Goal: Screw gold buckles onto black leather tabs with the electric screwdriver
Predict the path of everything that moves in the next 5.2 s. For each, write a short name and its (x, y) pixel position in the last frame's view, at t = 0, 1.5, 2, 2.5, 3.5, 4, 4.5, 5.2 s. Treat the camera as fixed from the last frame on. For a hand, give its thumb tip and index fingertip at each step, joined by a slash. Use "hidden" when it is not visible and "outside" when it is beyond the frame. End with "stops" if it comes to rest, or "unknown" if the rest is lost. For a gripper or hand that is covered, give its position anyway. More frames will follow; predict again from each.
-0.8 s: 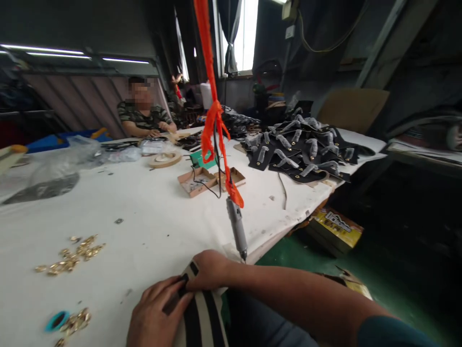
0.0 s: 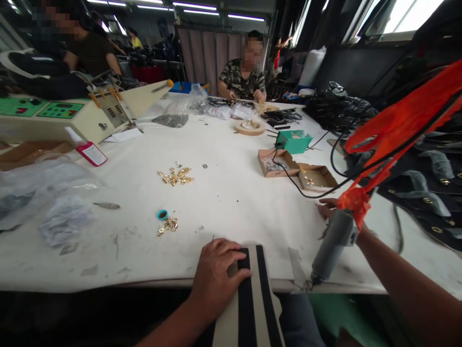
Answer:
black leather panel with beige backing, wrapped handle and gold buckles: (249, 307) (249, 301) (253, 330) (260, 334) (262, 346) (261, 341) (261, 342) outside
grey electric screwdriver: (334, 245) (334, 245) (334, 245) (334, 245) (334, 245) (334, 245) (319, 244) (294, 244)
left hand: (247, 271)/(247, 259) (245, 269)/(247, 257) (250, 275)/(247, 261) (253, 278)/(248, 263) (253, 277)/(247, 262) (254, 279)/(247, 263) stops

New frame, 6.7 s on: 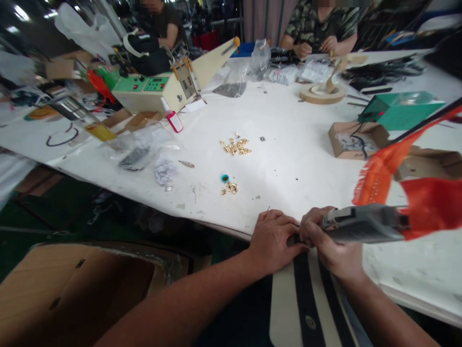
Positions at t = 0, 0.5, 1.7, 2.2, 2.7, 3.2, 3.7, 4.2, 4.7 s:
black leather panel with beige backing, wrapped handle and gold buckles: (307, 301) (305, 285) (293, 282) (316, 280) (321, 274) (312, 282) (319, 284) (317, 281) (318, 248)
grey electric screwdriver: (357, 225) (409, 244) outside stops
left hand: (310, 247)/(304, 236) (310, 250)/(306, 236) (308, 257)/(304, 241) (331, 271)/(331, 256) (344, 269)/(350, 254) (324, 257)/(330, 255) (328, 258)/(327, 273) (329, 243)/(329, 232) (339, 282)/(334, 266)
right hand: (303, 224)/(310, 232) (349, 226)/(339, 213) (322, 303)/(308, 286) (341, 308)/(319, 292) (336, 261)/(343, 263) (332, 265)/(332, 260) (335, 266)/(335, 255) (366, 292)/(339, 282) (344, 342)/(360, 337)

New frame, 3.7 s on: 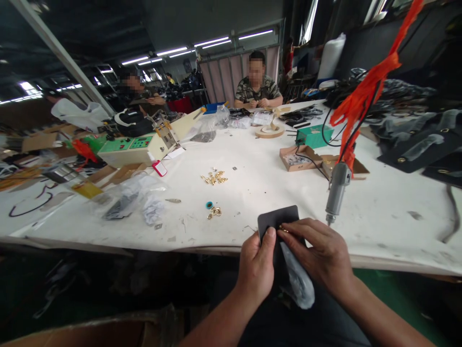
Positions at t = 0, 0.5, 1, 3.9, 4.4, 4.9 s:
black leather panel with beige backing, wrapped handle and gold buckles: (286, 258) (284, 256) (279, 233) outside outside outside
left hand: (273, 228)/(281, 242) (268, 217)/(277, 216) (280, 239)/(284, 236) outside outside unknown
right hand: (284, 235)/(281, 227) (299, 243)/(294, 250) (300, 284)/(305, 274) unknown

